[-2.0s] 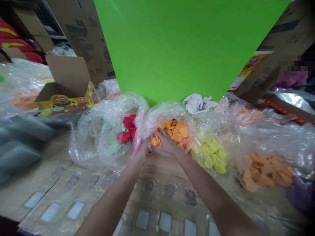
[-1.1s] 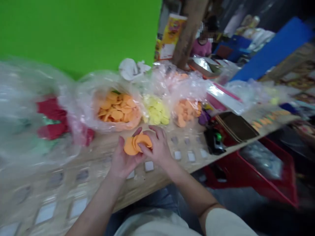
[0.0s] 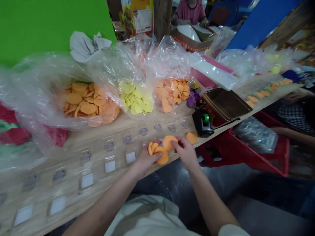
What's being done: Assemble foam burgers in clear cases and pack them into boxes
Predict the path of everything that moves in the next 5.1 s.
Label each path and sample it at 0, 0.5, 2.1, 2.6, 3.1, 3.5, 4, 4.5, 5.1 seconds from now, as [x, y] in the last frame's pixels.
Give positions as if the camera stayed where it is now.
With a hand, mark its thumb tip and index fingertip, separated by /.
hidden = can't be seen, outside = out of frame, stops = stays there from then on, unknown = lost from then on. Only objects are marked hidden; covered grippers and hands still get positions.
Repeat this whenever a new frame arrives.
orange foam disc: [170, 142] [179, 143] stops
orange foam disc: hidden [159, 152] [162, 144] stops
bunch of orange foam discs: [157, 152] [147, 150] hidden hidden hidden hidden hidden hidden hidden
bunch of orange foam discs: hidden hidden hidden hidden hidden [70, 135] [47, 211] [52, 207] outside
left hand: [163, 152]/[159, 142] [158, 152]/[154, 145] [107, 169]/[112, 161] [51, 117]/[60, 116] unknown
right hand: [177, 140]/[175, 138] [173, 145]/[175, 138] [130, 159]/[126, 157] [75, 119]/[59, 111] [79, 109]/[78, 109] [60, 127]/[65, 126] [103, 164]/[103, 154] [63, 192]/[68, 184] [68, 192]/[70, 179]

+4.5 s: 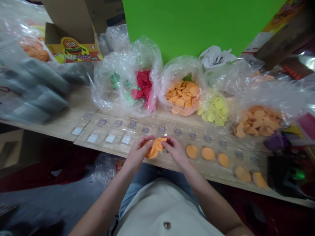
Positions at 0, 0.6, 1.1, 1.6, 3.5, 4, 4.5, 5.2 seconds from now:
orange foam disc: hidden hidden [136, 144] [119, 142] hidden [123, 139] stops
bunch of orange foam discs: [156, 147] [140, 149] [137, 146] hidden hidden hidden hidden hidden
left hand: [153, 142]/[153, 138] [147, 144]/[146, 140] [131, 140]/[129, 139] [113, 140]/[112, 137] unknown
right hand: [162, 143]/[161, 139] [159, 144]/[159, 137] [145, 142]/[147, 135] [134, 143]/[134, 139] unknown

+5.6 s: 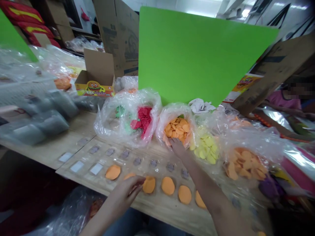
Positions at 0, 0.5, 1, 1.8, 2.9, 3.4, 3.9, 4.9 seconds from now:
orange foam disc: hidden hidden hidden [74, 178] [76, 168] [76, 168] [76, 168] hidden
orange foam disc: hidden hidden hidden hidden [40, 155] [44, 155] [58, 149] hidden
bunch of orange foam discs: hidden [178, 141] [134, 163] [48, 190] [35, 158] [49, 157] [126, 167] hidden
left hand: [141, 186]/[145, 181] [136, 189]/[140, 183] [135, 160]/[140, 159] [53, 187]/[59, 181] [42, 157]/[43, 156] [49, 157]/[52, 156] [129, 172]/[131, 158] unknown
right hand: [170, 146]/[168, 140] [176, 136]/[175, 133] [136, 162]/[135, 155] [84, 169]/[86, 161] [56, 153]/[58, 148] [58, 157]/[58, 155] [128, 168]/[128, 166] [221, 147]/[217, 143]

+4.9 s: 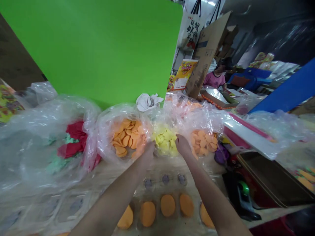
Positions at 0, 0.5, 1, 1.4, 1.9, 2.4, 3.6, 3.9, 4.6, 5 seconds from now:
bunch of yellow foam discs: hidden hidden hidden [172, 145] [168, 192] [191, 212] hidden hidden [166, 218] [165, 220]
yellow foam disc: hidden hidden hidden hidden hidden [224, 208] [229, 213] stops
yellow foam disc: hidden hidden hidden hidden hidden hidden [204, 210] [209, 212] [211, 215] [211, 215]
right hand: [178, 139]/[175, 135] [165, 144]/[175, 136] [168, 146]/[173, 140] [171, 140]/[169, 136] [184, 181]/[179, 174] [237, 213]/[231, 203] [212, 215]/[209, 200] [208, 215]/[208, 201] [190, 204]/[187, 197] [178, 207]/[177, 202]

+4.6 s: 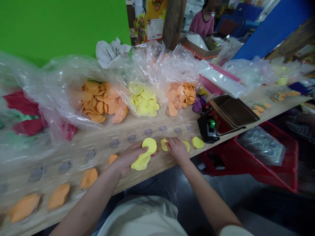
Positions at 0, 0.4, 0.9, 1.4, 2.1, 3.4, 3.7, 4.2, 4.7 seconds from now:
bunch of yellow foam discs: [144, 154] [143, 155] [127, 156] [108, 175] [89, 190] hidden [59, 198] hidden hidden
yellow foam disc: hidden hidden hidden hidden [105, 171] [113, 165] [108, 168] [114, 166] [114, 166]
yellow foam disc: hidden hidden hidden hidden hidden hidden hidden [96, 178] [102, 174]
left hand: [152, 148]/[154, 145] [151, 151]/[151, 145] [134, 148]/[134, 145] [119, 163]/[118, 154] [93, 179]/[96, 158] [82, 183]/[86, 166] [58, 188]/[59, 180] [61, 191]/[69, 178] [70, 204]/[78, 191]
right hand: [168, 143]/[166, 140] [154, 145]/[155, 143] [151, 149]/[149, 144] [134, 154]/[134, 146] [108, 167]/[111, 166] [115, 163]/[115, 157] [107, 165]/[107, 163] [78, 180]/[83, 179] [87, 181]/[85, 181]

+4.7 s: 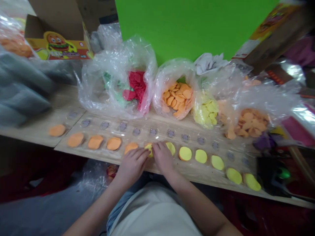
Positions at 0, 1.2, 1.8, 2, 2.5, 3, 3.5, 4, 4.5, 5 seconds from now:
yellow foam disc: [149, 149] [157, 151] stops
bunch of yellow foam discs: hidden [209, 122] [173, 129] [138, 139] [89, 160] [108, 162] [81, 165] [81, 162] [64, 162] [51, 159]
yellow foam disc: hidden hidden hidden hidden [113, 155] [125, 150] [101, 152] [107, 144] [104, 143] [101, 141]
yellow foam disc: hidden hidden hidden hidden hidden hidden hidden hidden [85, 144] [75, 145]
left hand: [146, 159]/[150, 153] [204, 129]/[204, 130] [175, 125]/[177, 126] [135, 137]/[140, 137] [85, 155]/[94, 155] [107, 155]/[115, 154] [83, 159]/[91, 152] [81, 159]/[88, 154] [64, 156]/[70, 149] [51, 150]/[56, 151]
right hand: [152, 150]/[150, 149] [207, 118]/[211, 114] [175, 128]/[173, 120] [151, 126]/[148, 130] [121, 156]/[126, 159] [129, 150]/[132, 145] [106, 146]/[104, 143] [116, 142]/[112, 142] [87, 142]/[87, 137] [65, 147]/[68, 137]

